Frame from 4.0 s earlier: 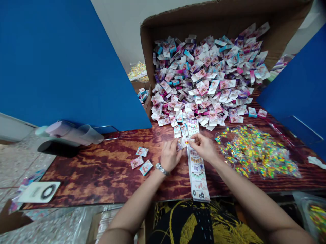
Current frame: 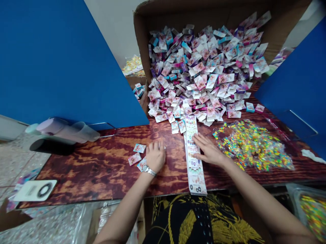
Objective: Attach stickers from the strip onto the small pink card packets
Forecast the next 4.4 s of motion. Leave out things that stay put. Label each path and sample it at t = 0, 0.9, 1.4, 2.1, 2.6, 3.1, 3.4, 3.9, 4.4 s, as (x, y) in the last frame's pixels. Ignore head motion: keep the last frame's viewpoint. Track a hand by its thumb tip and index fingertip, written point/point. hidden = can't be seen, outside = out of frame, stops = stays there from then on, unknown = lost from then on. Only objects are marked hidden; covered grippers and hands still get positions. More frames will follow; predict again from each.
small pink card box: (173, 148) (155, 147) stops
nail sticker strip: (194, 153) (186, 155) (184, 150) (182, 154) (184, 146) (179, 152) (194, 149) (189, 148) (194, 150)
left hand: (168, 150)/(166, 139) (182, 143)/(192, 141) (177, 137)/(190, 138) (178, 139)/(181, 134) (171, 130)/(175, 127) (177, 134)/(184, 132) (192, 148)/(197, 151) (192, 154)/(192, 146) (197, 152)/(197, 151)
right hand: (194, 156)/(191, 139) (190, 169)/(185, 153) (195, 155)/(186, 148) (189, 177)/(183, 157) (189, 160)/(194, 142) (194, 168)/(187, 168) (200, 143)/(197, 142) (196, 159)/(188, 154) (203, 144)/(201, 141)

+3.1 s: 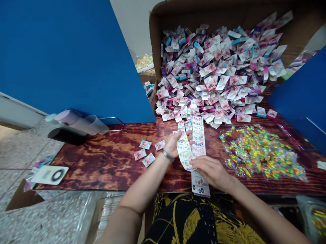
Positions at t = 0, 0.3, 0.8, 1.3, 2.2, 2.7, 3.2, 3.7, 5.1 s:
small blue and pink card box: (181, 125) (181, 125) (181, 125) (181, 125) (181, 125) (181, 122) (179, 146) (187, 142) (194, 148)
nail sticker strip: (185, 150) (200, 149) (195, 147) (200, 150) (196, 149) (200, 142) (201, 144) (196, 142) hidden
small wrapped colorful trinket: hidden hidden hidden hidden (197, 148) (201, 141) (200, 143) (194, 142) hidden
left hand: (184, 133)/(190, 132) (199, 147)/(203, 151) (198, 153)/(198, 145) (203, 152)/(203, 151) (200, 149)/(198, 147) (182, 131)/(187, 125) (178, 141)/(186, 138) (184, 148)/(186, 138) (194, 155)/(200, 146)
right hand: (199, 168)/(193, 166) (207, 143)/(204, 142) (202, 159)/(194, 154) (209, 145)/(207, 141) (203, 149)/(200, 148) (205, 144)/(204, 143) (204, 147)/(202, 145) (197, 144)/(197, 145) (199, 148)/(197, 143)

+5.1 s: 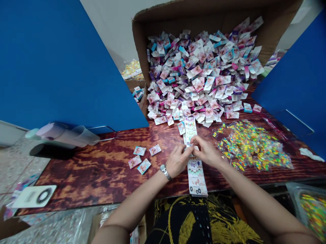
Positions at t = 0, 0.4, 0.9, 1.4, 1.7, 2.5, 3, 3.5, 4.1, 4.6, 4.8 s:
small blue and pink card box: (187, 149) (190, 147) (187, 150) (188, 150) (188, 149) (180, 154) (158, 156) stops
nail sticker strip: (195, 165) (195, 165) (195, 165) (195, 165) (195, 165) (195, 165) (192, 154) (188, 152) (189, 147) (195, 148) (191, 147)
left hand: (189, 156)/(194, 147) (189, 155)/(191, 145) (186, 155)/(188, 142) (186, 154)/(186, 140) (187, 155)/(185, 140) (178, 157)/(176, 143) (190, 150)/(190, 150) (189, 146)/(191, 146) (187, 149)/(192, 146) (192, 150)/(193, 151) (190, 147)/(191, 148)
right hand: (193, 149)/(190, 144) (196, 150)/(192, 147) (191, 148)/(188, 146) (191, 150)/(187, 146) (193, 151)/(189, 144) (187, 157)/(185, 141) (193, 152)/(189, 143) (198, 158)/(191, 156) (196, 156)/(189, 153) (217, 132)/(212, 129) (214, 134)/(212, 134)

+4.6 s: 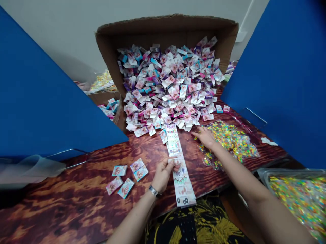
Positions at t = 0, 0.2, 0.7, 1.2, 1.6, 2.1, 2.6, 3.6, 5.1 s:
small blue and pink card box: (164, 136) (164, 136) (164, 136) (165, 138) (162, 144) (164, 162) (168, 158) (173, 160) (172, 160)
nail sticker strip: (174, 162) (170, 161) (171, 157) (178, 148) (179, 147) (172, 151) (172, 153) hidden hidden
small wrapped colorful trinket: hidden (194, 140) (175, 155) (178, 149) (179, 149) (174, 150) (175, 153) hidden hidden
left hand: (175, 161)/(177, 161) (173, 158)/(174, 158) (175, 157)/(176, 154) (161, 142)/(167, 134) (161, 146)/(161, 142) (164, 153)/(170, 155) (169, 157)/(170, 152) (168, 163)/(172, 152) (172, 167)/(173, 158)
right hand: (198, 137)/(193, 135) (195, 139)/(194, 139) (177, 158)/(174, 154) (181, 150)/(180, 146) (182, 148)/(180, 145) (177, 150)/(175, 148) (177, 156)/(178, 152) (177, 160)/(173, 157) (180, 161)/(176, 157)

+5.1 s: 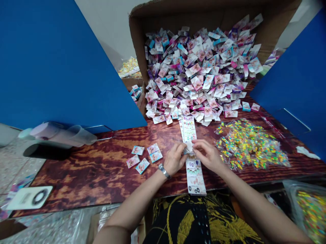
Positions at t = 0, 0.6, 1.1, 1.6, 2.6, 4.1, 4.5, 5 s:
small blue and pink card box: (187, 148) (187, 149) (187, 151) (186, 150) hidden (146, 155) stops
nail sticker strip: (193, 163) (193, 163) (193, 163) (193, 163) (193, 163) (187, 151) (190, 151) (184, 148)
left hand: (186, 155)/(188, 146) (187, 157)/(190, 148) (185, 156)/(188, 145) (185, 155)/(185, 140) (162, 148)/(158, 140) (182, 145)/(186, 147) (191, 152)/(190, 152) (187, 147)/(184, 147)
right hand: (195, 150)/(192, 146) (192, 150)/(191, 143) (191, 148)/(189, 145) (191, 154)/(185, 146) (202, 146)/(200, 131) (195, 160)/(186, 155) (201, 144)/(198, 140) (216, 132)/(214, 127)

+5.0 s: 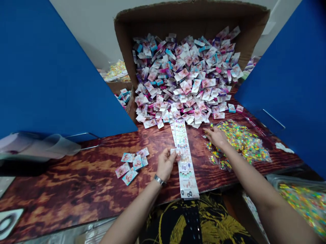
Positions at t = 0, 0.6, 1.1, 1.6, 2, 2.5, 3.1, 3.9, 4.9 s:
small purple and pink card box: (160, 123) (160, 123) (160, 123) (158, 124) (164, 142) (168, 148) (173, 151) (179, 153) (178, 155)
nail sticker strip: (175, 152) (177, 150) (177, 150) (184, 148) (182, 142) (182, 145) (181, 151) hidden hidden
small wrapped colorful trinket: (205, 136) (182, 150) (178, 155) (182, 149) (180, 143) (181, 148) (182, 153) hidden hidden
left hand: (178, 152)/(176, 151) (179, 151)/(177, 147) (178, 152)/(177, 148) (153, 125)/(157, 122) (158, 145)/(156, 136) (168, 156)/(167, 144) (173, 157)/(177, 148) (177, 162)/(183, 153) (176, 162)/(180, 151)
right hand: (206, 134)/(204, 130) (185, 149)/(185, 149) (179, 152)/(178, 148) (184, 149)/(184, 148) (182, 145)/(182, 142) (181, 148)/(181, 146) (182, 154)/(181, 152) (183, 155)/(179, 149) (182, 155)/(178, 150)

